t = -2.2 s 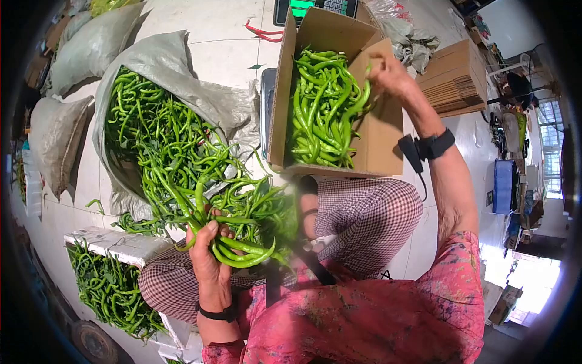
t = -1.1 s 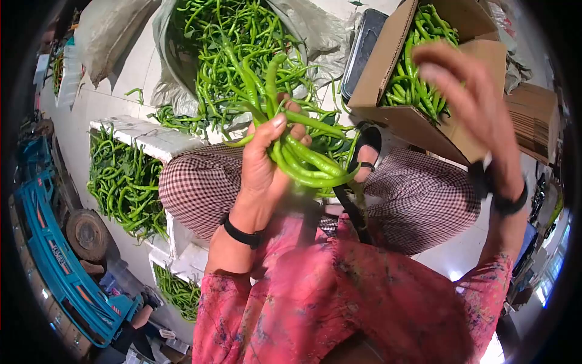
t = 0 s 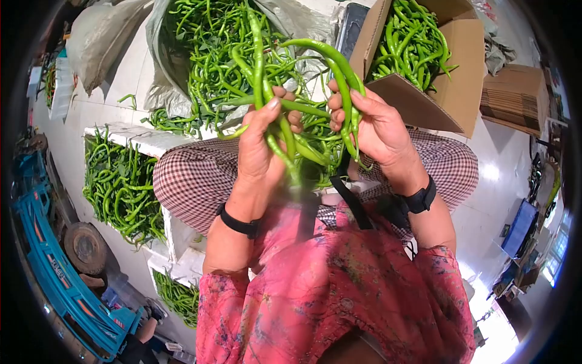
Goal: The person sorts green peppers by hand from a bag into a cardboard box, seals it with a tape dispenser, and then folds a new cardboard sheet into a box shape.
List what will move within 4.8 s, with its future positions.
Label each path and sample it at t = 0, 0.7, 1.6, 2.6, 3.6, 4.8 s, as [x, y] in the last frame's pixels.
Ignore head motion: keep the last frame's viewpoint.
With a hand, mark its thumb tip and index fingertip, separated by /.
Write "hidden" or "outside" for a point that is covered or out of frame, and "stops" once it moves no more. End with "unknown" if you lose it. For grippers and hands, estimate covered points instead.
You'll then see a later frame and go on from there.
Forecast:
bunch of green peppers: [273, 114] [278, 100] [262, 111] [246, 114] [276, 116] [283, 135]
small bunch of green peppers: [346, 86] [315, 81] [333, 84] [313, 71] [431, 47] hidden
left hand: [271, 102]/[280, 91] [308, 118]/[299, 98] [272, 99]/[274, 95] [254, 95]/[256, 96] [286, 96]/[287, 93] [278, 113]/[291, 86]
right hand: [358, 92]/[329, 85] [304, 92]/[297, 74] [334, 81]/[322, 64] [315, 104]/[324, 75] [451, 55]/[459, 32] [310, 126]/[300, 111]

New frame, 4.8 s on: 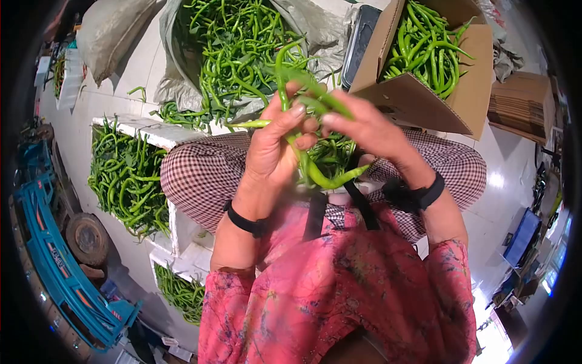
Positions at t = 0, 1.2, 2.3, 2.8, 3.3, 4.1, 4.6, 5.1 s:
bunch of green peppers: [298, 127] [348, 115] [338, 113] [385, 109] [500, 53] hidden hidden hidden
left hand: [296, 104]/[308, 80] [337, 142]/[340, 118] [285, 93]/[289, 83] [220, 136]/[232, 98] [191, 103]/[195, 93] [218, 81]/[212, 76] [227, 82]/[216, 67] [236, 77]/[229, 69]
right hand: [326, 120]/[315, 105] [363, 90]/[336, 84] [339, 131]/[326, 123] [392, 136]/[359, 109] [498, 35]/[491, 37] [304, 122]/[300, 121] [252, 105]/[258, 89] [244, 77]/[243, 77]

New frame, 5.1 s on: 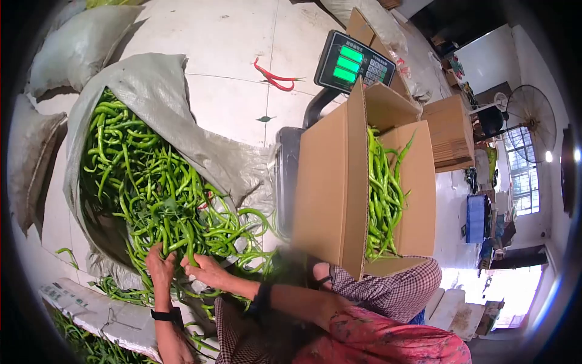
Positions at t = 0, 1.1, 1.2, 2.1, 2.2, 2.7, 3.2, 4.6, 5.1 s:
bunch of green peppers: [168, 244] [121, 269] [123, 275] [186, 267] [186, 271] [152, 341] outside outside outside
small bunch of green peppers: hidden hidden hidden hidden hidden [294, 304] outside [402, 305] [383, 317]
left hand: [170, 255]/[159, 246] [131, 283]/[119, 274] [133, 281]/[123, 272] [206, 281]/[194, 262] [210, 285]/[194, 268] [154, 348]/[143, 314] outside outside/[276, 355] outside/[289, 359]
right hand: [186, 268]/[183, 263] [240, 252]/[238, 247] [234, 262]/[233, 258] [217, 290]/[212, 278] [225, 301]/[214, 283] [278, 265]/[250, 275] outside [415, 301]/[378, 297] [397, 315]/[354, 316]

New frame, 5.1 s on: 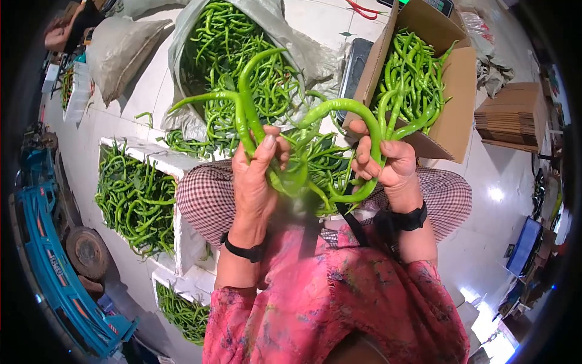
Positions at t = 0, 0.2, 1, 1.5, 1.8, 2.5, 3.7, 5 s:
bunch of green peppers: [257, 136] [266, 143] [275, 151] [278, 153] [271, 144] [294, 140] [313, 125] [317, 125]
small bunch of green peppers: [375, 141] [373, 145] [366, 168] [350, 200] [463, 193] [417, 59] [412, 66] [411, 62]
left hand: [269, 139]/[273, 132] [282, 146]/[283, 136] [285, 156]/[290, 139] [290, 162]/[298, 143] [280, 143]/[286, 132] [310, 146]/[300, 129] [331, 140]/[319, 127] [333, 132]/[321, 123]
right hand: [389, 144]/[347, 125] [376, 155]/[340, 138] [367, 188]/[342, 172] [347, 213]/[329, 194] [454, 185]/[432, 167] [411, 42]/[408, 43] [407, 47]/[405, 44] [405, 37]/[414, 34]

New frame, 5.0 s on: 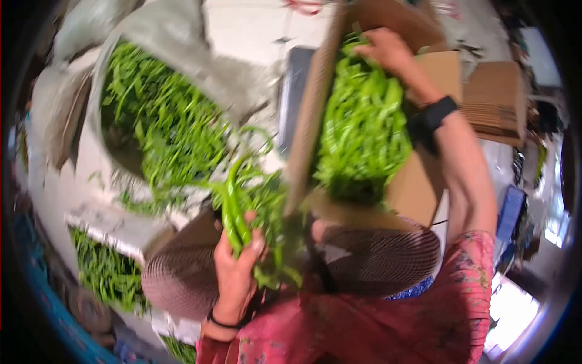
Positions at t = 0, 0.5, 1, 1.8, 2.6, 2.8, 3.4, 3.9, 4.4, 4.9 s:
bunch of green peppers: [241, 227] [228, 257] [190, 308] [232, 282] [282, 271] [266, 270] [288, 260] [534, 278] [398, 149] [382, 157]
left hand: [259, 240]/[248, 215] [245, 275]/[246, 248] [185, 309]/[194, 294] [228, 289]/[242, 277] [300, 289]/[289, 272] [283, 291]/[280, 273] [293, 288]/[284, 263] [258, 331]/[257, 313] [283, 292]/[285, 275] [301, 264]/[304, 252]
right hand: [356, 46]/[367, 36] [275, 287]/[272, 250] [273, 291]/[259, 278] [298, 266]/[281, 268] [299, 284]/[280, 267] [314, 272]/[297, 253] [280, 290]/[277, 258] [510, 307]/[552, 228] [403, 157]/[390, 142] [396, 178]/[381, 171]

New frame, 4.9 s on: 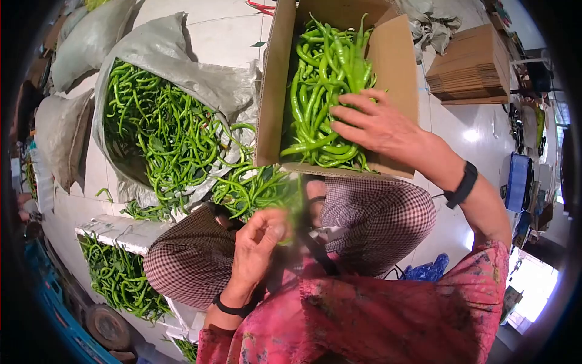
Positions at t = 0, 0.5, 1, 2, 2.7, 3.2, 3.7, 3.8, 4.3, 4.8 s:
bunch of green peppers: [341, 114] [348, 113] [330, 102] hidden hidden hidden hidden hidden hidden hidden
handful of green peppers: hidden hidden hidden hidden hidden hidden [186, 149] [177, 155] [156, 186] [148, 193]
long green pepper: hidden hidden hidden hidden hidden hidden hidden [208, 145] [209, 145] [221, 139]
left hand: [281, 225]/[284, 216] [291, 223]/[293, 214] [285, 221]/[288, 213] [123, 198]/[129, 190] [180, 187]/[183, 186] [193, 163]/[185, 156] [191, 154]/[177, 141] [184, 161]/[173, 150] [157, 188]/[148, 185] [153, 190]/[152, 186]
right hand: [361, 132]/[341, 125] [357, 100]/[365, 90] [330, 76]/[338, 48] [360, 121]/[354, 106] [301, 241]/[286, 224] [234, 195]/[234, 191] [211, 149]/[213, 149] [208, 146]/[210, 147] [206, 142]/[205, 140] [220, 144]/[223, 148]

